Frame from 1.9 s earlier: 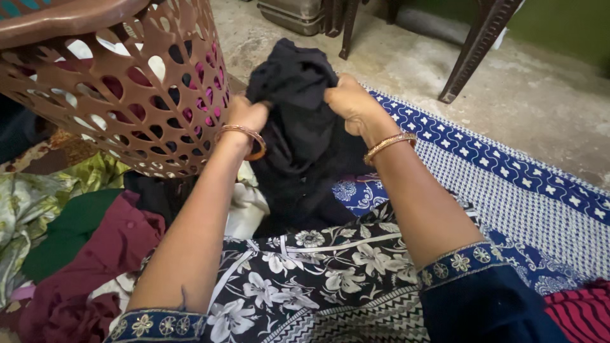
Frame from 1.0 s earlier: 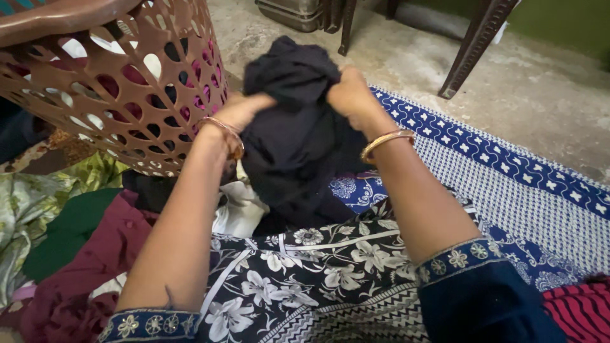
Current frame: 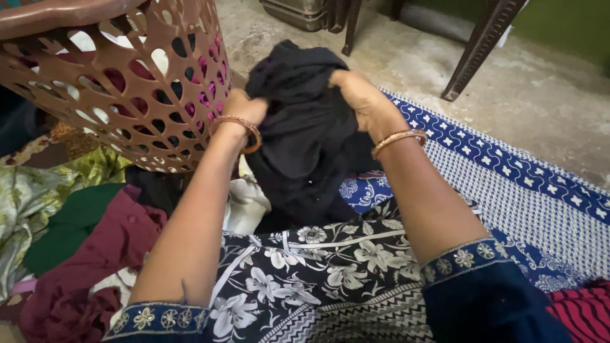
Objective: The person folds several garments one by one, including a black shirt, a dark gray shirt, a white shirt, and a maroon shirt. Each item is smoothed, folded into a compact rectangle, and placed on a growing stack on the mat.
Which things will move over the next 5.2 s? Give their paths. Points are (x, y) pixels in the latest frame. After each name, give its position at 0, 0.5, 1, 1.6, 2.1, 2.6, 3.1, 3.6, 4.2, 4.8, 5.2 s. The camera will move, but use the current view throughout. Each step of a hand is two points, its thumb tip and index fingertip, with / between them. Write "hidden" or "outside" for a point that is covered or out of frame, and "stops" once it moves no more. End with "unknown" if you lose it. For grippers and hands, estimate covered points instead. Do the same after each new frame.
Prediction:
black shirt: (300, 129) (297, 133) (296, 135) (295, 134) (320, 139) (307, 137) (308, 178) (298, 164) (283, 155) (293, 159) (294, 162)
left hand: (261, 103)/(252, 105) (284, 113)/(276, 112) (251, 86)/(264, 84) (269, 89)/(270, 96) (292, 111)/(292, 105) (190, 137)/(181, 123) (248, 148)/(238, 123) (275, 102)/(282, 101) (229, 90)/(223, 81) (276, 98)/(287, 95) (286, 125)/(279, 118)
right hand: (324, 80)/(312, 88) (332, 82)/(317, 76) (307, 102)/(300, 94) (307, 87)/(290, 85) (305, 84)/(298, 92) (359, 59)/(360, 72) (336, 77)/(354, 88) (320, 138)/(319, 119) (334, 93)/(333, 90) (324, 136)/(330, 116) (322, 97)/(314, 91)

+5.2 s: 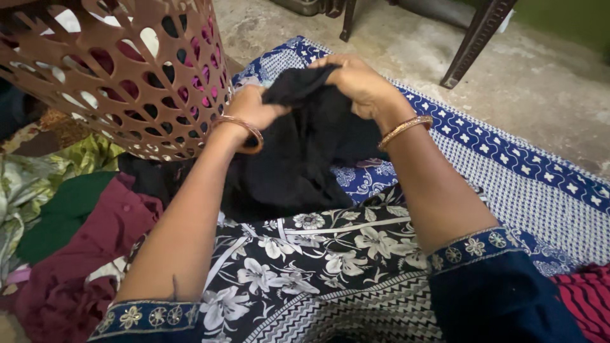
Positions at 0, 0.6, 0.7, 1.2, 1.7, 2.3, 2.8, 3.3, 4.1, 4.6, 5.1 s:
black shirt: (291, 148) (289, 143) (289, 142) (290, 142) (291, 146) (324, 132) (326, 98) (327, 137) (338, 143) (328, 131) (307, 124)
left hand: (282, 109)/(274, 102) (280, 101)/(274, 95) (263, 88)/(271, 74) (285, 102)/(278, 92) (281, 92)/(273, 85) (359, 130)/(358, 118) (321, 85)/(317, 75) (394, 199)/(437, 181) (350, 117)/(368, 88) (329, 88)/(325, 59) (267, 54)/(260, 75)
right hand: (320, 79)/(311, 72) (320, 79)/(307, 71) (305, 110)/(297, 97) (333, 70)/(322, 71) (324, 96)/(324, 60) (298, 106)/(289, 100) (312, 79)/(304, 71) (316, 77)/(308, 69) (315, 107)/(305, 101) (319, 82)/(308, 73) (326, 77)/(315, 69)

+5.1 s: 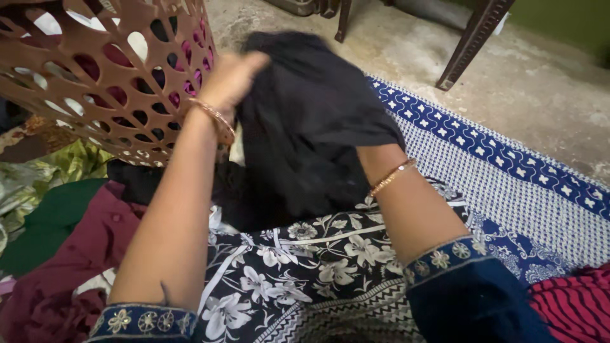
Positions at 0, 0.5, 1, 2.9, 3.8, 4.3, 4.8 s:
black shirt: (305, 129) (288, 131) (300, 163) (319, 70) (293, 109) (281, 119) (264, 110)
left hand: (263, 58)/(256, 79) (207, 76)/(194, 72) (203, 97)/(194, 95) (264, 121)/(253, 111) (243, 51)/(259, 50) (219, 47)/(229, 42) (245, 33)/(256, 21)
right hand: (324, 82)/(312, 73) (364, 129)/(354, 127) (455, 164)/(443, 163) outside (336, 30)/(322, 29) (348, 100)/(351, 101) (292, 110)/(286, 65)

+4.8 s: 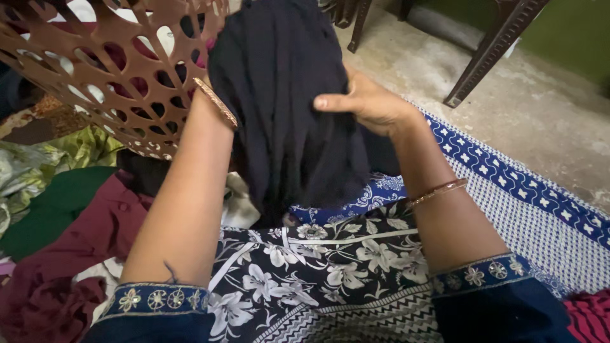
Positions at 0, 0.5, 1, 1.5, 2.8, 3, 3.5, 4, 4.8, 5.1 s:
black shirt: (286, 105) (317, 117) (356, 57) (333, 34) (305, 102) (314, 96) (315, 94) (317, 91) (291, 104) (294, 91)
left hand: (275, 29)/(286, 18) (267, 50)/(271, 37) (378, 127)/(321, 52) (294, 65)/(270, 39) (259, 75)/(270, 82) (258, 75)/(252, 87) (267, 86)/(273, 91) (264, 77)/(266, 85) (266, 111)/(263, 117) (265, 100)/(249, 96)
right hand: (318, 107)/(314, 63) (343, 76)/(334, 63) (378, 19)/(368, 14) (364, 21)/(342, 12) (321, 98)/(319, 73) (322, 93)/(339, 82) (330, 78)/(335, 76) (326, 82)/(327, 74) (312, 102)/(316, 99) (318, 92)/(339, 82)

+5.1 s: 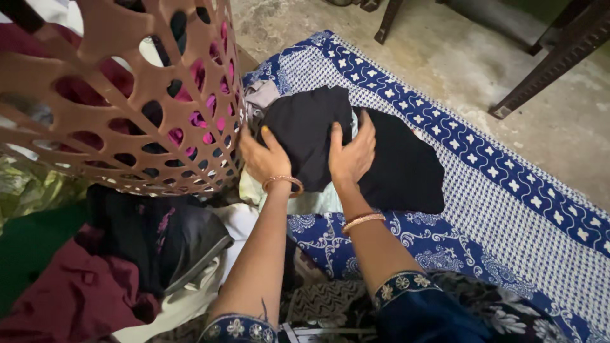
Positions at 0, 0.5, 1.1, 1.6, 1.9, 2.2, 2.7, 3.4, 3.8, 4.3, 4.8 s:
black shirt: (305, 133) (304, 141) (298, 146) (293, 167) stops
dark gray shirt with light gray trim: (198, 243) (198, 243) (198, 243) (198, 243) (198, 243) hidden hidden hidden (249, 254) (357, 247) (346, 234)
left hand: (266, 131)/(246, 125) (295, 137)/(288, 113) (291, 147)/(284, 125) (291, 150)/(282, 125) (283, 161)/(278, 133) (279, 176)/(277, 149) (236, 234)/(233, 220) (209, 241)/(210, 230) (291, 190)/(284, 184) (267, 185)/(270, 156) (267, 180)/(267, 167)
right hand: (335, 126)/(364, 112) (295, 136)/(300, 110) (295, 144)/(296, 122) (296, 151)/(294, 124) (292, 161)/(283, 133) (291, 173)/(279, 143) (286, 246)/(268, 216) (285, 280)/(266, 246) (288, 252)/(289, 184) (359, 192)/(360, 170) (385, 159)/(378, 153)

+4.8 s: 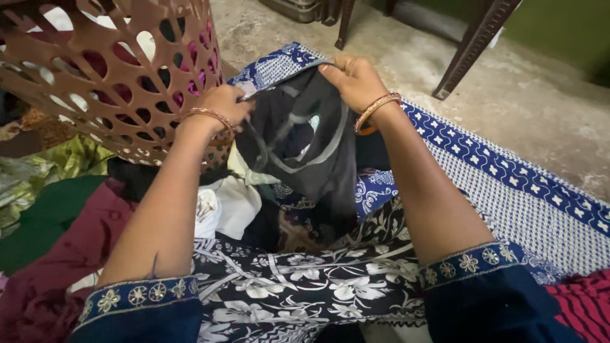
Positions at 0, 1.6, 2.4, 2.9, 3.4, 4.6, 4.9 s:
dark gray shirt with light gray trim: (310, 143) (301, 118) (305, 117) (301, 129) (301, 119) (314, 137) (314, 102)
left hand: (251, 103)/(251, 99) (263, 9)/(273, 22) (282, 72)/(290, 81) (249, 65)/(249, 84) (265, 102)/(245, 89) (309, 61)/(313, 38) (309, 62)/(305, 51)
right hand: (322, 71)/(320, 74) (327, 79)/(311, 75) (351, 42)/(327, 86) (334, 72)/(338, 85) (347, 63)/(344, 66) (333, 52)/(325, 26) (336, 41)/(331, 29)

